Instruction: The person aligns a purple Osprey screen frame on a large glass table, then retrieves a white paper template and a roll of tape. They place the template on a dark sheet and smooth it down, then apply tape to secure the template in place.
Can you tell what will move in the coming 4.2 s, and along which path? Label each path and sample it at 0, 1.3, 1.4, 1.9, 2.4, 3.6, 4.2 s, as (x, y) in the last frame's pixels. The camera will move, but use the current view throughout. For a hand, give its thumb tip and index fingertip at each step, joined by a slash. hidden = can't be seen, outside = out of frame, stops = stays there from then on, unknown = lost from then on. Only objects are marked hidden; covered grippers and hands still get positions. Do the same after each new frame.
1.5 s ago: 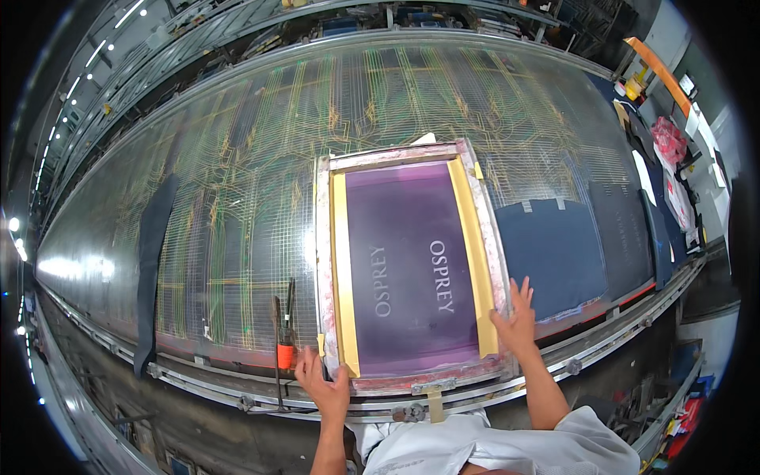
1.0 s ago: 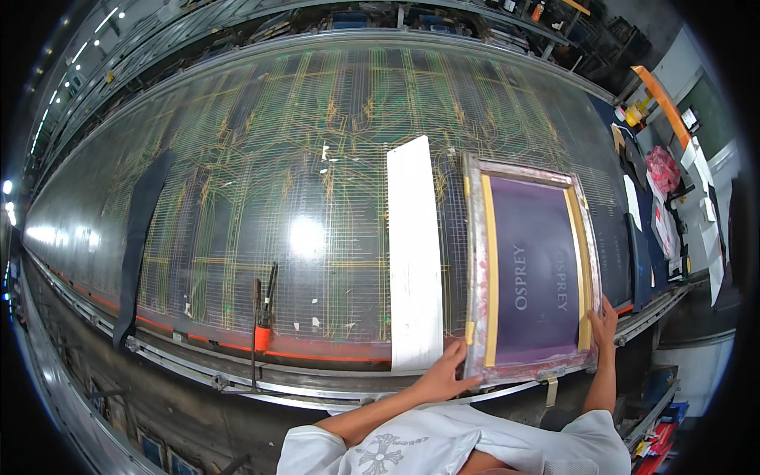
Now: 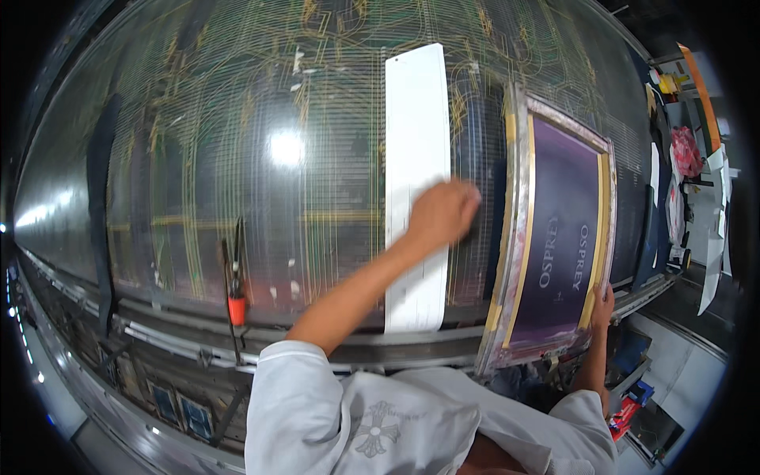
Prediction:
purple Osprey screen frame: (558, 235) (528, 244) (491, 235) (391, 214) (381, 180) (375, 213) (378, 229)
left hand: (477, 198)/(472, 193) (427, 339)/(411, 323) (394, 336)/(377, 324) (297, 318)/(272, 299) (392, 222)/(399, 194) (246, 321)/(228, 313) (250, 313)/(230, 302)
right hand: (597, 286)/(600, 279) (569, 293)/(579, 279) (557, 284)/(570, 265) (475, 282)/(503, 259) (467, 270)/(490, 246) (470, 279)/(496, 254) (461, 294)/(492, 265)

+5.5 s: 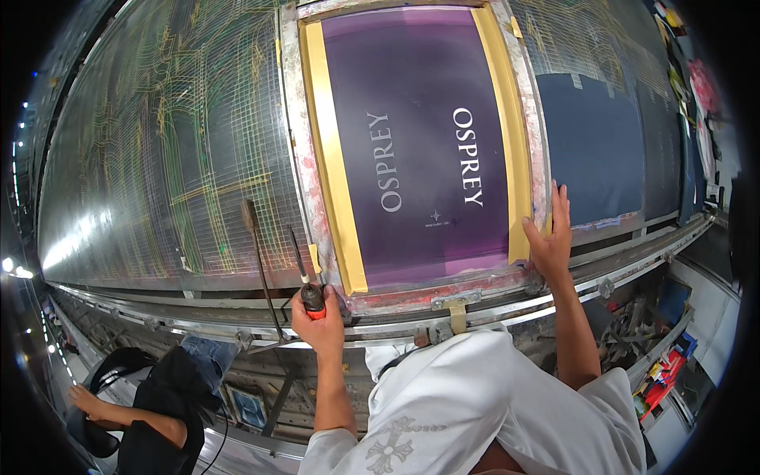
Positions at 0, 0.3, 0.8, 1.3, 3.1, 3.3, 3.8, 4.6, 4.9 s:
purple Osprey screen frame: (418, 148) (412, 141) (414, 145) (419, 156) (587, 227) (588, 191) (667, 243) (670, 350) (680, 341)
orange-handled screwdriver: (310, 291) (304, 286) (305, 287) (301, 279) (480, 296) (465, 300) (239, 321) (709, 232) (702, 189)
metal T-handle wrench: (260, 267) (260, 267) (260, 267) (260, 267) (260, 267) (260, 267) (221, 274) (685, 214) (696, 162)
left hand: (325, 289)/(314, 289) (322, 282)/(308, 280) (321, 284)/(309, 281) (319, 277)/(309, 277) (491, 330)/(466, 296) (472, 321)/(444, 289) (267, 318)/(232, 308) (699, 242)/(704, 233) (699, 196)/(700, 188)
right hand: (528, 221)/(552, 185) (525, 215)/(549, 180) (524, 220)/(548, 184) (521, 211)/(543, 179) (639, 288)/(657, 254) (634, 293)/(653, 259) (641, 367)/(661, 346) (634, 401)/(636, 403) (653, 384)/(652, 392)

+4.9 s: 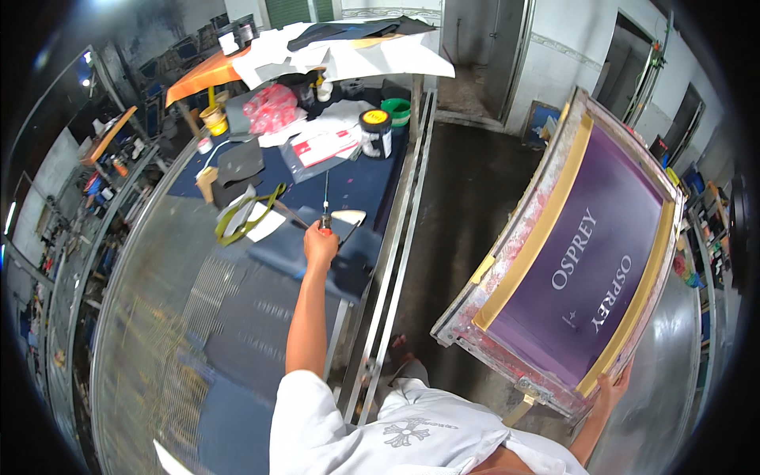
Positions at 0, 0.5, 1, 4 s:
purple Osprey screen frame: (582, 255) (597, 197) (421, 123) (274, 345)
orange-handled screwdriver: (325, 220) (348, 162) stops
metal T-handle wrench: (297, 221) (292, 169) (224, 224) hidden
left hand: (331, 237)/(325, 225) (324, 160)/(317, 167) (259, 234)/(262, 237) unknown
right hand: (603, 376)/(629, 349) (618, 278)/(641, 264) (545, 157)/(542, 126) unknown

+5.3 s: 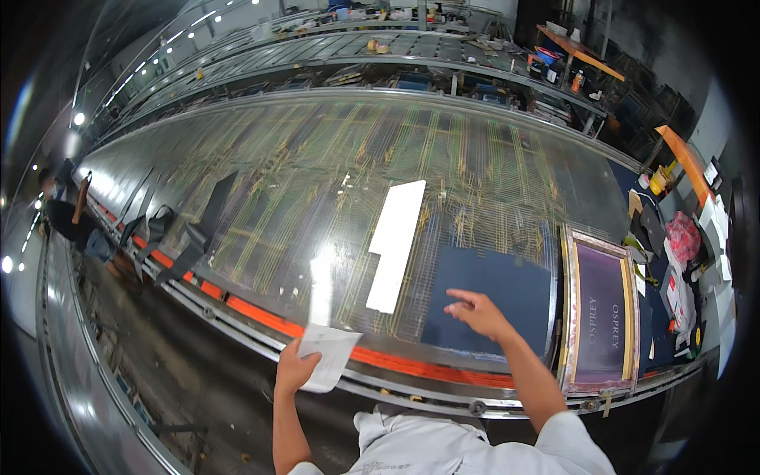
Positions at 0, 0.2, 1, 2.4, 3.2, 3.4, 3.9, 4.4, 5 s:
wide white paper template: (397, 241) (397, 241) (403, 226) (348, 239) (581, 365) (605, 407) (620, 472) (627, 472) hidden
L-shaped white paper template: (323, 350) (311, 339) (302, 310) (305, 319) (559, 294) (588, 349) (614, 447) (624, 458) (667, 438)
left hand: (322, 351)/(317, 340) (302, 325)/(297, 326) (292, 316)/(293, 322) (291, 337)/(285, 318) (531, 319)/(540, 296) (589, 353)/(598, 332) (616, 448)/(618, 439) (627, 459)/(626, 458) (671, 432)/(669, 433)
right hand: (453, 308)/(450, 293) (433, 230)/(433, 221) (416, 158)/(418, 162) (376, 229)/(377, 216) (588, 385)/(586, 374) (608, 421)/(606, 409) outside/(619, 471) (632, 474)/(629, 468) unknown

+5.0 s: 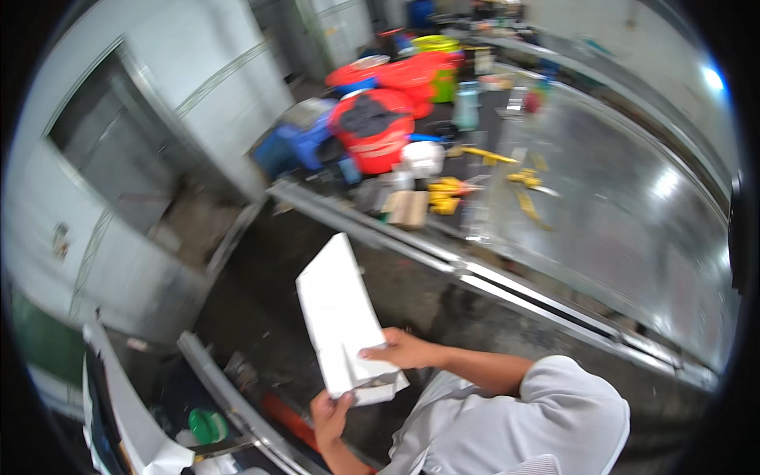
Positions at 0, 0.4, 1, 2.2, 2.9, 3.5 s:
wide white paper template: (342, 311) (204, 233) (176, 137) (292, 28) (354, 10) (393, 3)
L-shaped white paper template: (356, 382) (205, 285) (153, 170) (275, 41) (347, 11) (395, 2)
left hand: (348, 396)/(347, 388) (209, 295)/(210, 289) (154, 165)/(158, 165) (280, 38)/(280, 39) (352, 7)/(355, 8) (395, 0)/(397, 3)
right hand: (359, 358)/(350, 354) (210, 247)/(210, 247) (173, 143)/(177, 143) (285, 32)/(288, 33) (350, 9)/(352, 11) (390, 2)/(394, 3)

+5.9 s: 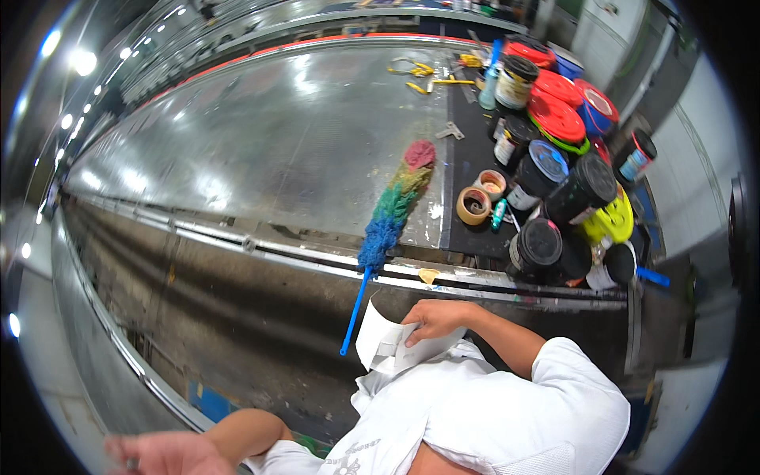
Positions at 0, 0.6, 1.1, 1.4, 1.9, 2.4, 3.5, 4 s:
wide white paper template: (392, 338) (406, 381) (418, 362) (386, 353) (349, 359) (290, 388) (622, 396) (675, 384)
L-shaped white paper template: (389, 354) (388, 351) (386, 348) (360, 345) (312, 357) (254, 392) hidden (673, 367)
tan tape roll: (474, 205) (474, 205) (474, 205) (474, 205) (494, 215) (485, 218) hidden hidden
right hand: (410, 344)/(401, 336) (436, 389)/(434, 371) (409, 361)/(399, 325) (388, 354)/(377, 315) (487, 231)/(495, 210) (485, 225)/(491, 216) (627, 377)/(618, 379) (664, 389)/(662, 385)

